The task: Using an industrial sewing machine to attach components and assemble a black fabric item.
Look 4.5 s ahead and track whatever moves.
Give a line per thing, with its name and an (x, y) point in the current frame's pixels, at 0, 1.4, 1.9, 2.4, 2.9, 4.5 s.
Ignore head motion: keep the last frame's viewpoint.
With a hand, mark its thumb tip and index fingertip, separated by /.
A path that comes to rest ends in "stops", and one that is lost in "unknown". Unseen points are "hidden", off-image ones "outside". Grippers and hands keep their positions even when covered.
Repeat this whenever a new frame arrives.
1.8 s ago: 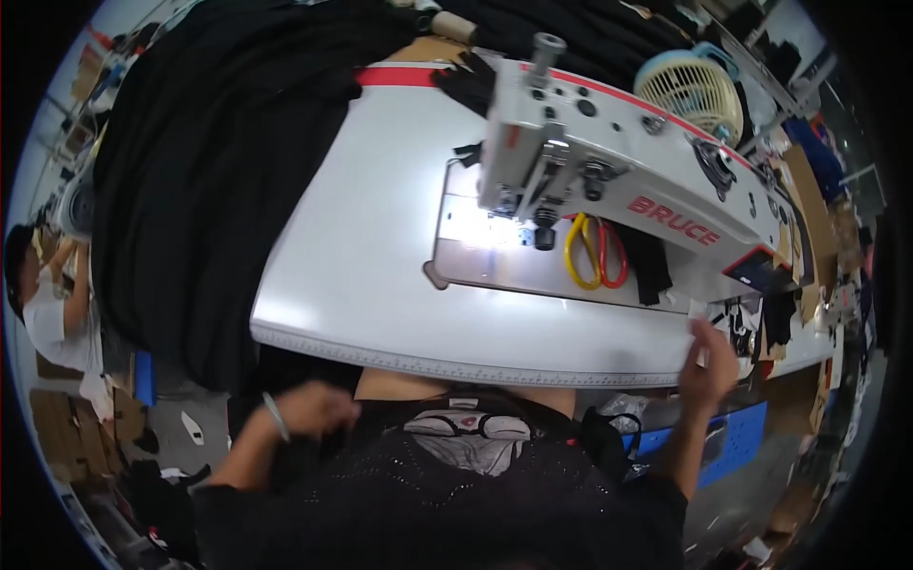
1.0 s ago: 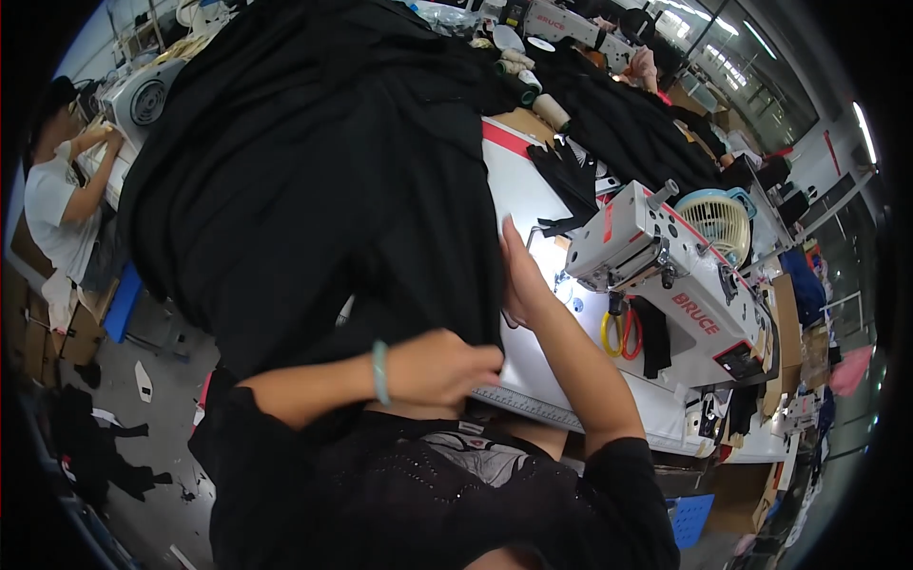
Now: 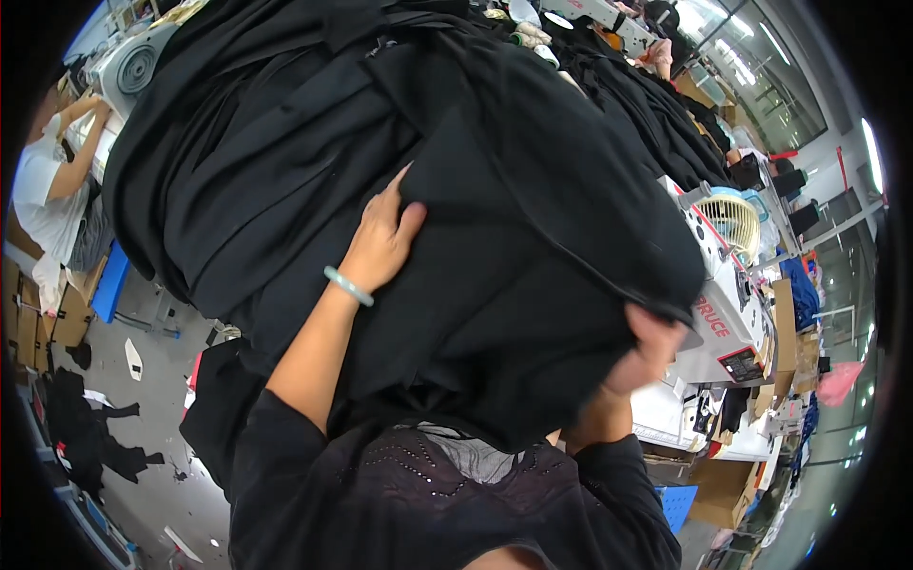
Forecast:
black garment: (521, 264) outside (440, 336) (394, 283) (409, 266) (452, 275)
left hand: (425, 207)/(409, 172) (457, 282)/(445, 224) (415, 399)/(448, 396) (300, 351)/(317, 407) (505, 238)/(542, 264) (492, 212)/(507, 221)
right hand: (606, 281)/(626, 244) (726, 469)/(760, 422) (432, 194)/(440, 123) (491, 348)/(507, 299) outside (431, 293)/(436, 284)

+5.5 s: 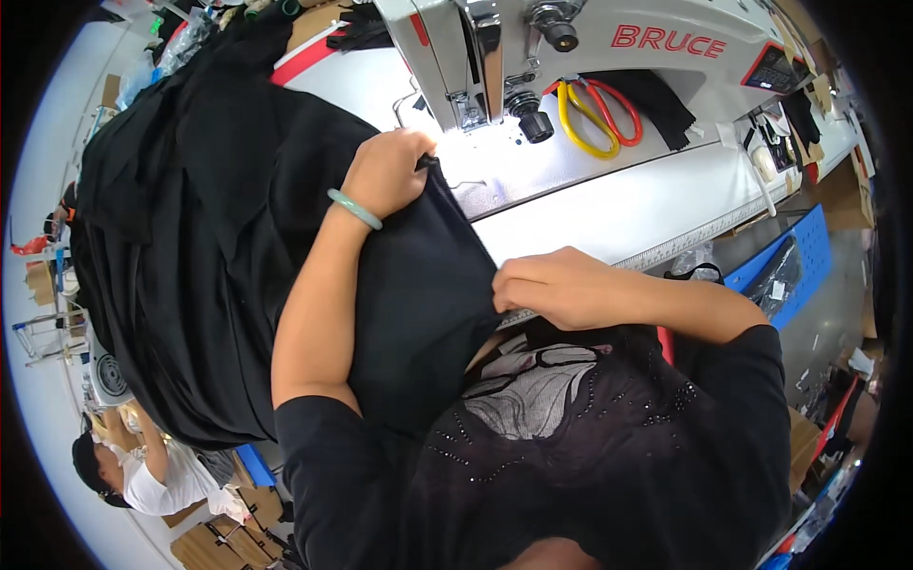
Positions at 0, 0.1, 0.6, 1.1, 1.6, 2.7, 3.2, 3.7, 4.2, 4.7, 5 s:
black garment: (392, 271) (400, 273) (401, 258) (411, 246) (418, 244) (423, 246) (428, 250) (427, 248) (395, 249) (387, 273) (444, 307)
left hand: (417, 169)/(420, 159) (431, 166)/(430, 154) (440, 168)/(425, 156) (447, 142)/(440, 124) (448, 128)/(463, 100) (445, 125)/(454, 99) (453, 110)/(447, 89) (453, 119)/(443, 95) (409, 145)/(400, 133) (402, 137)/(392, 127) (398, 154)/(387, 149)
right hand: (521, 306)/(496, 306) (530, 302)/(508, 299) (507, 239)/(483, 224) (508, 222)/(494, 208) (510, 208)/(493, 189) (514, 206)/(490, 189) (516, 206)/(483, 191) (515, 218)/(481, 204) (506, 320)/(496, 300) (430, 407)/(421, 380) (551, 325)/(533, 315)

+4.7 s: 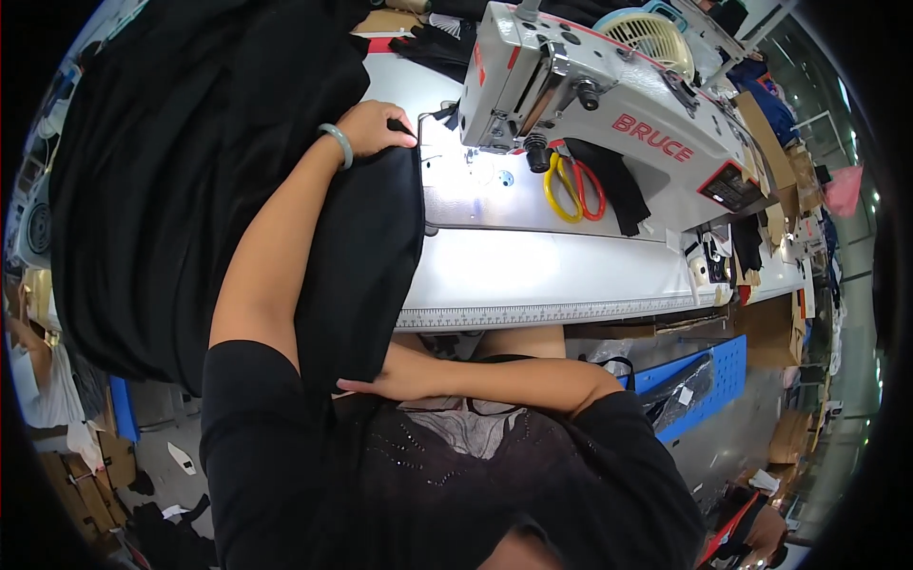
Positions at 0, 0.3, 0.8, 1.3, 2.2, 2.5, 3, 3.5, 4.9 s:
black garment: (349, 249) (392, 296) (378, 285) (369, 282) stops
scissors with red and yellow handles: (571, 180) (571, 180) (571, 180) (571, 180) (548, 311) (512, 302) (509, 286) (512, 284) (575, 218)
left hand: (411, 146)/(405, 135) (404, 156)/(396, 148) (425, 214)/(414, 204) (430, 260)/(429, 242) (426, 240)/(429, 234) (422, 241)/(424, 233) (421, 235)/(421, 237) (422, 247)/(426, 239) (365, 277)/(395, 263)
right hand: (343, 390)/(339, 364) (491, 331)/(471, 326) (475, 240)/(475, 236) (487, 220)/(483, 223) (526, 353)/(539, 298) (490, 345)/(488, 304) (488, 331)/(499, 259) (487, 319)/(503, 271) (456, 285)/(461, 277)

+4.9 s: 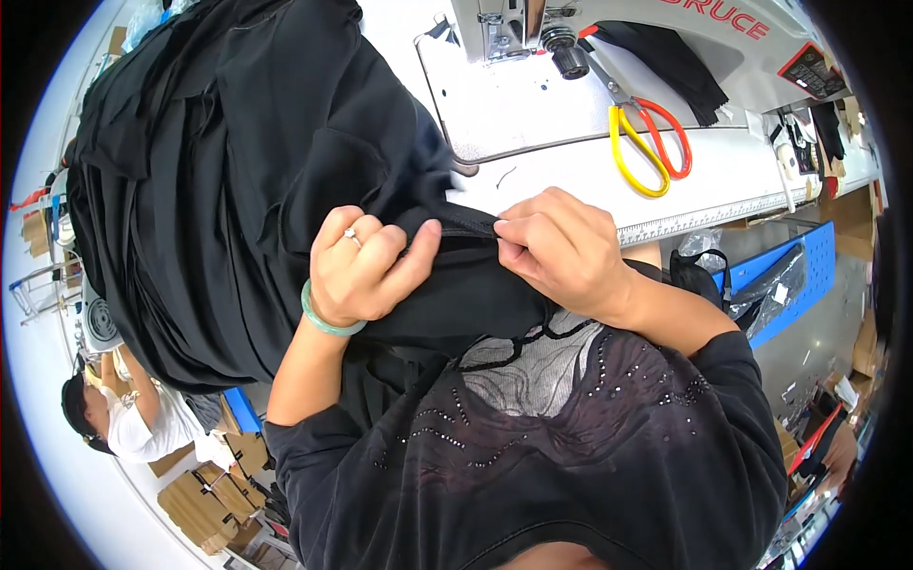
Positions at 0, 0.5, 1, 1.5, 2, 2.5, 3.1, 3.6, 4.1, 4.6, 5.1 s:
black garment: (407, 256) (406, 266) (410, 273) (408, 266) (374, 215) (325, 236) (329, 243) (351, 265) (298, 239) (394, 249) (404, 228)
left hand: (408, 250)/(433, 231) (451, 261)/(455, 231) (455, 251)/(471, 232) (462, 246)/(473, 230) (303, 58)/(284, 50) (119, 215)/(98, 207) (303, 155)/(318, 117) (343, 230)/(312, 216) (168, 130)/(140, 130) (462, 121)/(439, 119) (440, 108)/(475, 91)
right hand: (513, 230)/(513, 227) (513, 244)/(522, 242) (501, 254)/(509, 238) (512, 264)/(525, 248) (479, 262)/(457, 206) (439, 341)/(436, 284) (439, 322)/(405, 313) (424, 199)/(412, 195) (366, 234)/(341, 203) (516, 283)/(515, 255) (522, 212)/(524, 198)

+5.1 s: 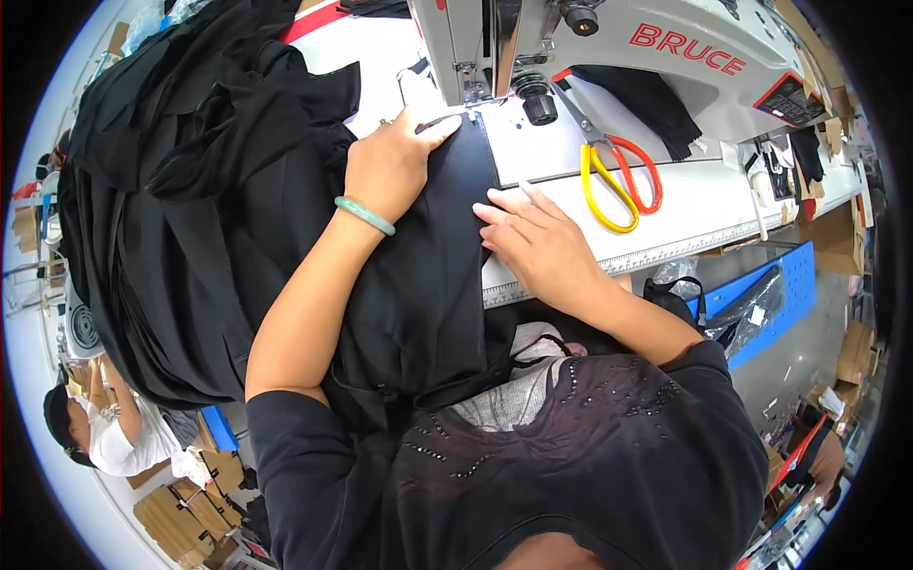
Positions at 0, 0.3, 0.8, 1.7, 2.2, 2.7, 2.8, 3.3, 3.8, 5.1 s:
black garment: (378, 264) (403, 238) (405, 243) (382, 256) stops
scissors with red and yellow handles: (608, 161) (608, 161) (608, 161) (608, 161) (600, 124) (595, 95) stops
black zipper: hidden hidden (635, 94) (587, 229) (572, 278) (525, 264) (525, 265) (570, 241) (541, 302) (419, 266)
left hand: (418, 143)/(453, 127) (411, 150)/(445, 129) (412, 151)/(437, 130) (576, 109)/(592, 123) (591, 283)/(612, 296) (547, 289)/(576, 295) (547, 290)/(578, 298) (489, 258)/(505, 238) (513, 284)/(525, 255) (408, 135)/(413, 156)
right hand: (493, 247)/(496, 234) (497, 243)/(499, 231) (620, 80)/(624, 75) (634, 359)/(626, 350) (608, 187)/(590, 157) (519, 232)/(492, 185) (515, 223)/(484, 179) (556, 213)/(514, 164) (509, 266)/(489, 279) (514, 198)/(457, 170)

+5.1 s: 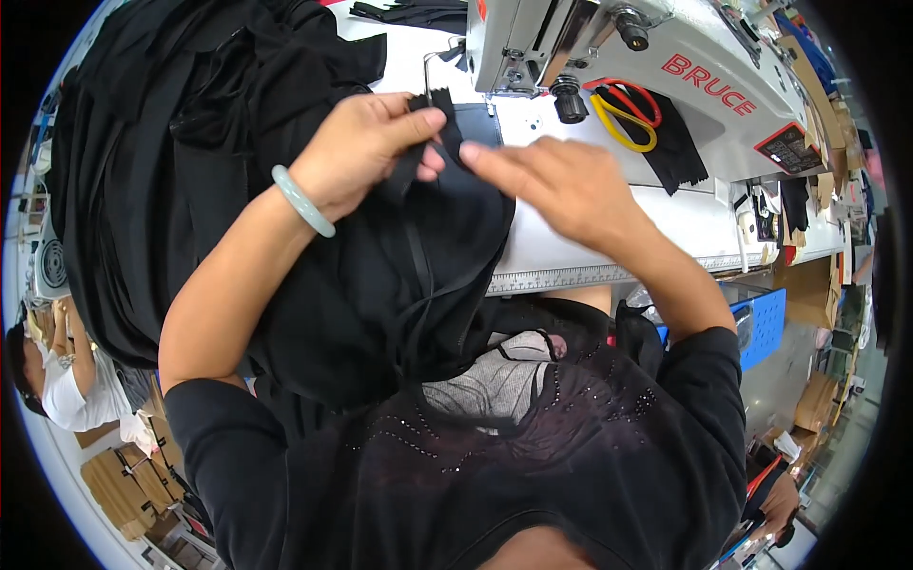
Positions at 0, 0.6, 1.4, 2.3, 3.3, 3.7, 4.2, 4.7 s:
black garment: (364, 249) (359, 221) (346, 219) (343, 210) (352, 208) (360, 204) stops
black zipper: (418, 242) (532, 255) (543, 264) (540, 272) (547, 272) (547, 269) stops
left hand: (433, 111)/(431, 133) (477, 205)/(478, 156) (472, 227)/(470, 169) (469, 225)/(472, 163) (452, 160)/(461, 145) (454, 146)/(479, 138) (456, 145)/(478, 137) (463, 133)/(477, 127)
right hand: (523, 190)/(479, 151) (516, 173)/(501, 151) (523, 186)/(499, 165) (516, 195)/(492, 174) (521, 188)/(494, 163) (530, 168)/(503, 150) (524, 160)/(509, 151) (515, 156)/(517, 151)

